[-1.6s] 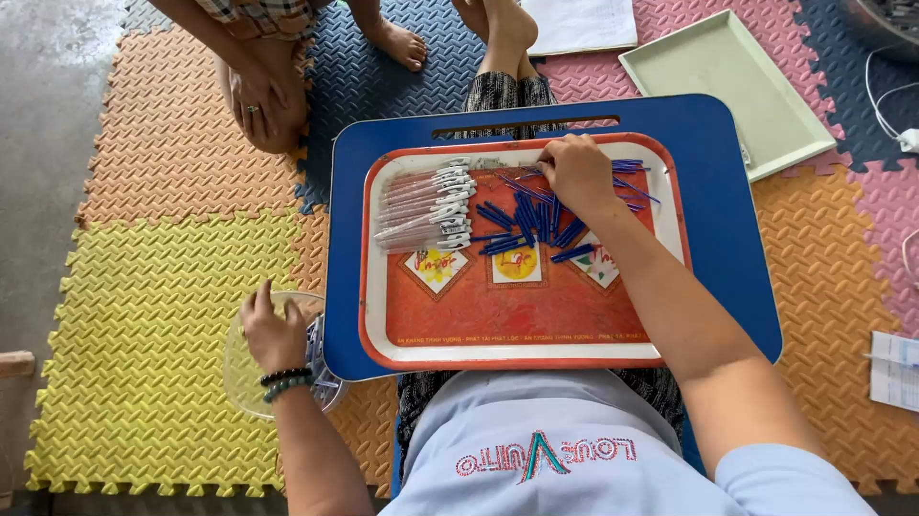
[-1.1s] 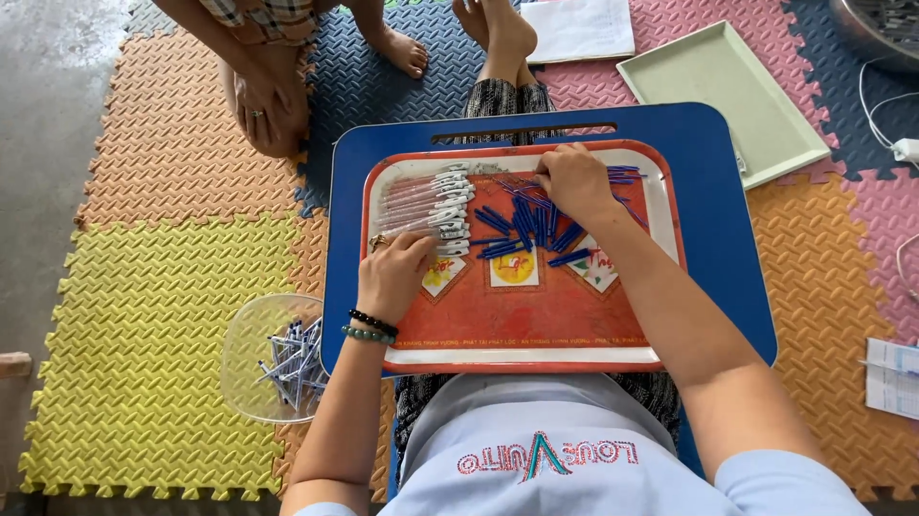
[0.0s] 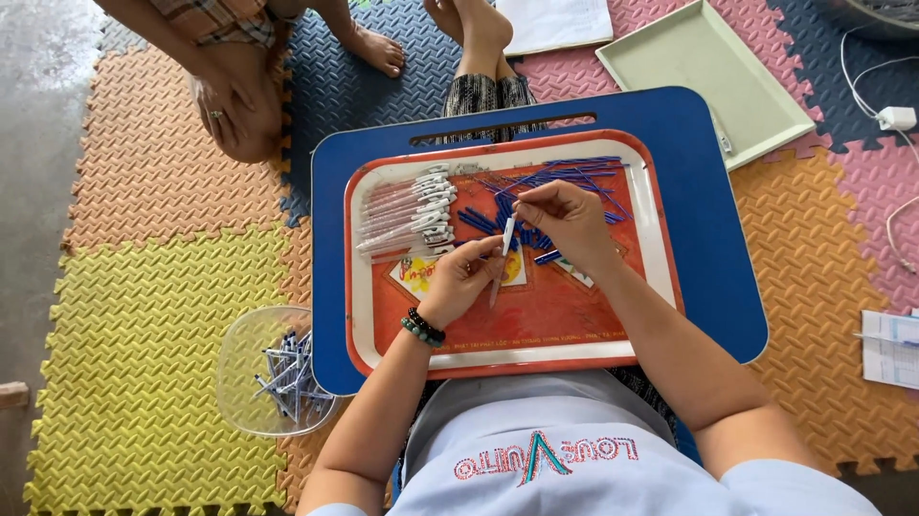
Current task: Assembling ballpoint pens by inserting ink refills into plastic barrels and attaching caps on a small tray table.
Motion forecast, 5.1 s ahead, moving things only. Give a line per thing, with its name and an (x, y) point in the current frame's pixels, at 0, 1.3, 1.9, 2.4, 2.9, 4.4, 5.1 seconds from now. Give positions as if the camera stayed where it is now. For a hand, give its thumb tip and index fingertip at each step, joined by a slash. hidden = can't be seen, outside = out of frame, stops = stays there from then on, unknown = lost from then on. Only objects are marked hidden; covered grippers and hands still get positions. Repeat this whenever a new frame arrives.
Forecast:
clear pen barrel with white clip: (501, 261) (502, 269) (501, 269) (494, 264) (488, 266) (503, 290) (492, 274)
thin blue ink refill: hidden hidden hidden (577, 179) (564, 184) (535, 220) hidden
left hand: (502, 260)/(504, 236) (502, 269)/(507, 245) (501, 269)/(507, 243) (494, 261)/(494, 226) (485, 258)/(481, 218) (503, 290)/(513, 245) (488, 270)/(483, 213)
right hand: (518, 206)/(522, 195) (512, 224)/(515, 221) (512, 228)/(514, 227) (598, 185)/(607, 170) (578, 175)/(585, 175) (555, 186)/(555, 181) (567, 271)/(565, 251)

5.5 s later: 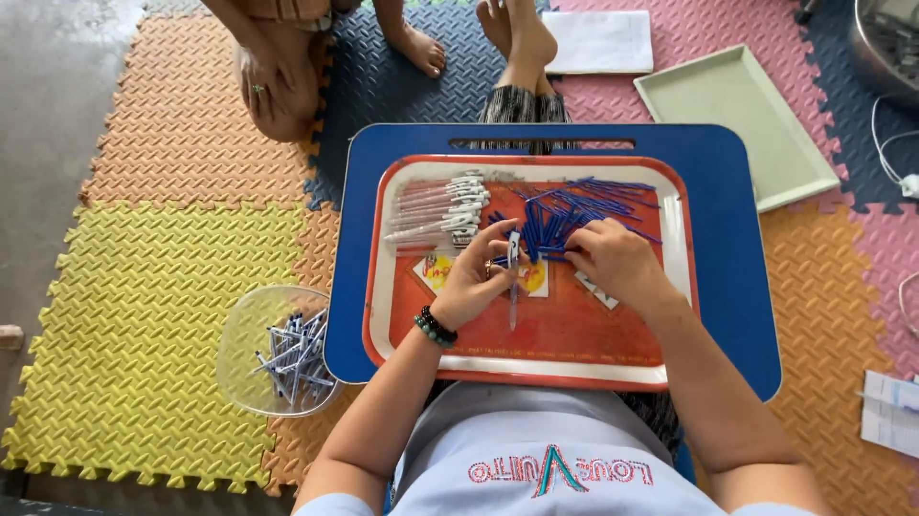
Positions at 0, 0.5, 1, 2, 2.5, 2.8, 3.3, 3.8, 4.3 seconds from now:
clear pen barrel with white clip: (514, 278) (490, 259) (489, 258) (519, 289) stops
left hand: (516, 273)/(514, 218) (480, 243)/(457, 196) (481, 246)/(462, 201) (520, 287)/(529, 245) (524, 286)/(534, 253) stops
right hand: (568, 260)/(573, 249) (519, 260)/(507, 253) (535, 248)/(538, 234) (555, 230)/(557, 217) (551, 231)/(551, 224) (555, 230)/(548, 231) (548, 237)/(543, 243) (545, 237)/(545, 247) (544, 239)/(537, 237)

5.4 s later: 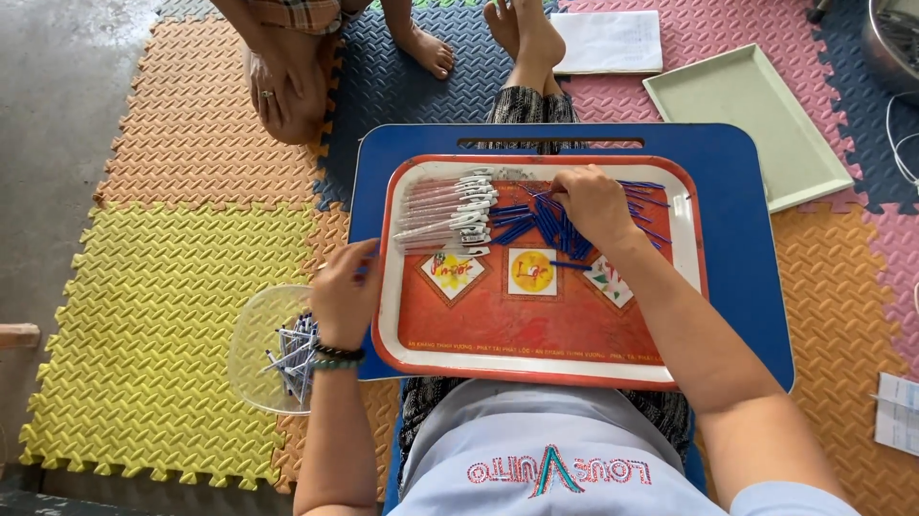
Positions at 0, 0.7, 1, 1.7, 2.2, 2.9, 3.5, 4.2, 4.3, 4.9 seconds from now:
clear pen barrel with white clip: (441, 247) (443, 238) (506, 254) (535, 282) (511, 265) (521, 278) (535, 291) stops
left hand: (376, 260)/(379, 242) (457, 261)/(459, 255) (507, 253)/(509, 214) (538, 277)/(538, 237) (509, 256)/(504, 212) (521, 270)/(520, 225) (535, 288)/(541, 241) stops
right hand: (556, 195)/(556, 189) (575, 217)/(560, 207) (562, 215)/(557, 198) (546, 234)/(549, 225) (577, 199)/(570, 195) (561, 211)/(568, 204) (561, 216)/(565, 203) (550, 240)/(548, 244) (554, 225)/(554, 222) (546, 237)/(551, 227)

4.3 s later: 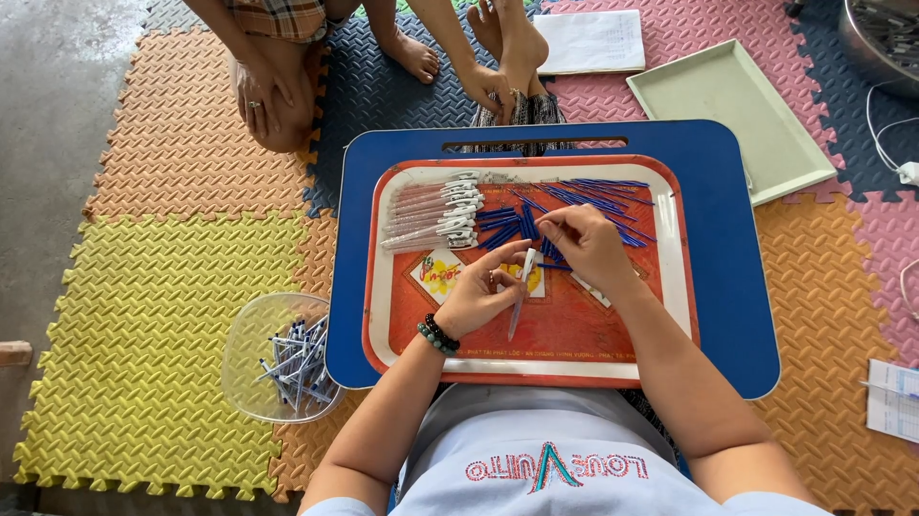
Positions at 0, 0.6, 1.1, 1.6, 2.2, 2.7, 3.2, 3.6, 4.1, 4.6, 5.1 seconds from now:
clear pen barrel with white clip: (521, 292) (519, 292) (519, 291) (518, 291) (511, 282) (518, 287) (516, 288) (518, 290) (520, 290) (519, 287) (521, 273)
left hand: (523, 287)/(526, 240) (521, 286)/(524, 239) (520, 284)/(523, 239) (520, 282)/(520, 236) (513, 273)/(506, 224) (523, 284)/(521, 233) (522, 281)/(521, 239) (524, 284)/(526, 244) (525, 282)/(529, 247) (524, 279)/(529, 247) (524, 277)/(531, 254)
right hand: (539, 225)/(539, 222) (534, 237)/(538, 227) (529, 240)/(541, 225) (538, 243)/(540, 233) (537, 253)/(534, 237) (541, 233)/(540, 220) (554, 220)/(543, 214) (546, 223)/(545, 203) (538, 226)/(537, 211) (537, 234)/(537, 221) (554, 212)/(547, 212)

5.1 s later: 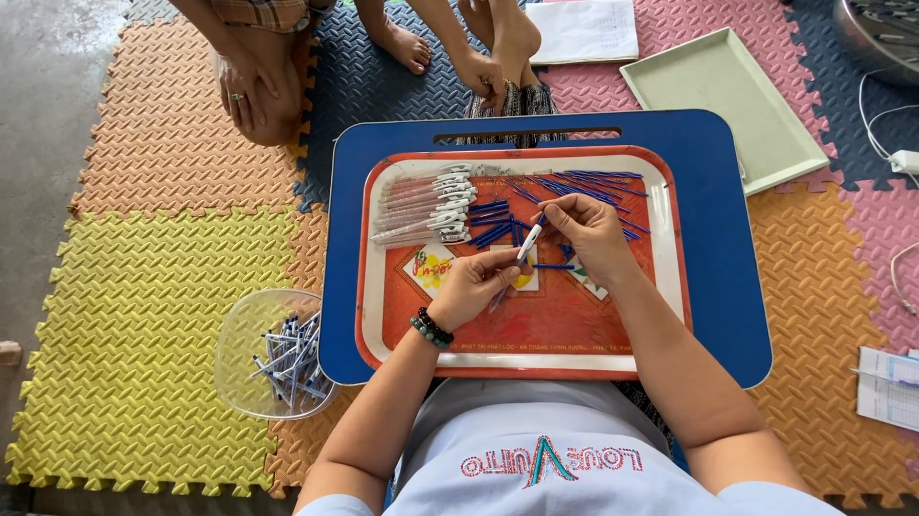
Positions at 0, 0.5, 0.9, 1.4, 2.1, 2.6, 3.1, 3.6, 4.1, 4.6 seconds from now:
clear pen barrel with white clip: (515, 267) (514, 266) (514, 267) (513, 265) (364, 232) hidden hidden hidden hidden hidden
clear pen barrel with white clip: hidden hidden hidden hidden (420, 237) (420, 237) (427, 235) (511, 253) (510, 265) (499, 254)
left hand: (519, 271)/(525, 248) (517, 269)/(522, 247) (517, 268)/(522, 248) (515, 265)/(520, 247) (376, 245)/(372, 223) (288, 277)/(281, 262) (416, 231)/(425, 219) (509, 253)/(516, 240) (510, 265)/(518, 247) (501, 255)/(507, 238)
right hand: (548, 205)/(541, 205) (540, 217)/(537, 220) (540, 218)/(534, 222) (541, 217)/(535, 220) (541, 164)/(543, 163) (541, 172)/(545, 167) (573, 177)/(567, 173) (540, 199)/(544, 188) (529, 218)/(535, 208) (546, 207)/(547, 202)

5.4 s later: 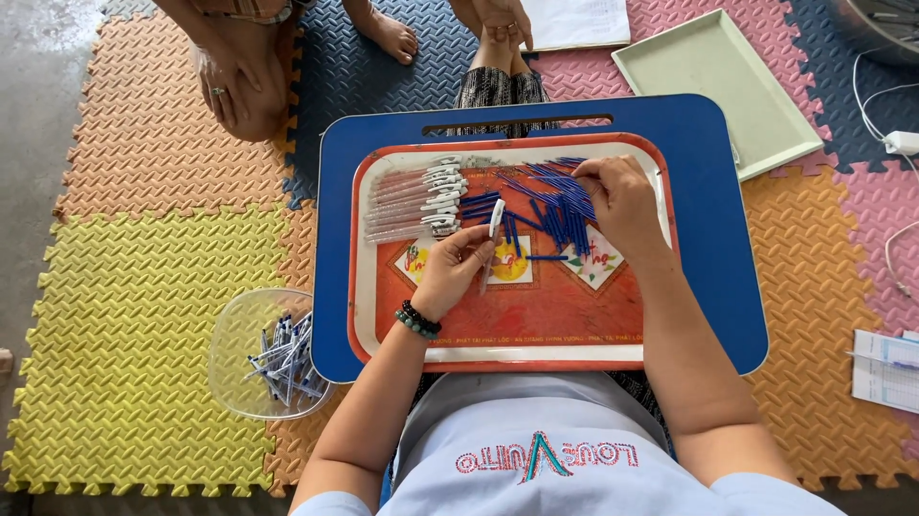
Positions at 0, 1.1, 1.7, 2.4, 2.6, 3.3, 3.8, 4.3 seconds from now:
clear pen barrel with white clip: (490, 247) (494, 250) (488, 249) (505, 271) (508, 272) (501, 258) stops
blue pen plunger cap: hidden hidden (528, 194) (538, 205) (530, 211) (527, 213) hidden hidden
left hand: (490, 243)/(493, 227) (498, 250)/(502, 233) (486, 241)/(463, 192) (509, 270)/(504, 217) (512, 272)/(512, 222) (502, 258)/(507, 233) stops
right hand: (581, 175)/(577, 177) (530, 212)/(531, 201) (530, 204)/(533, 192) (541, 193)/(549, 178) (533, 198)/(543, 183) (530, 201)/(534, 197) (527, 206)/(530, 210) (524, 208)/(530, 213)

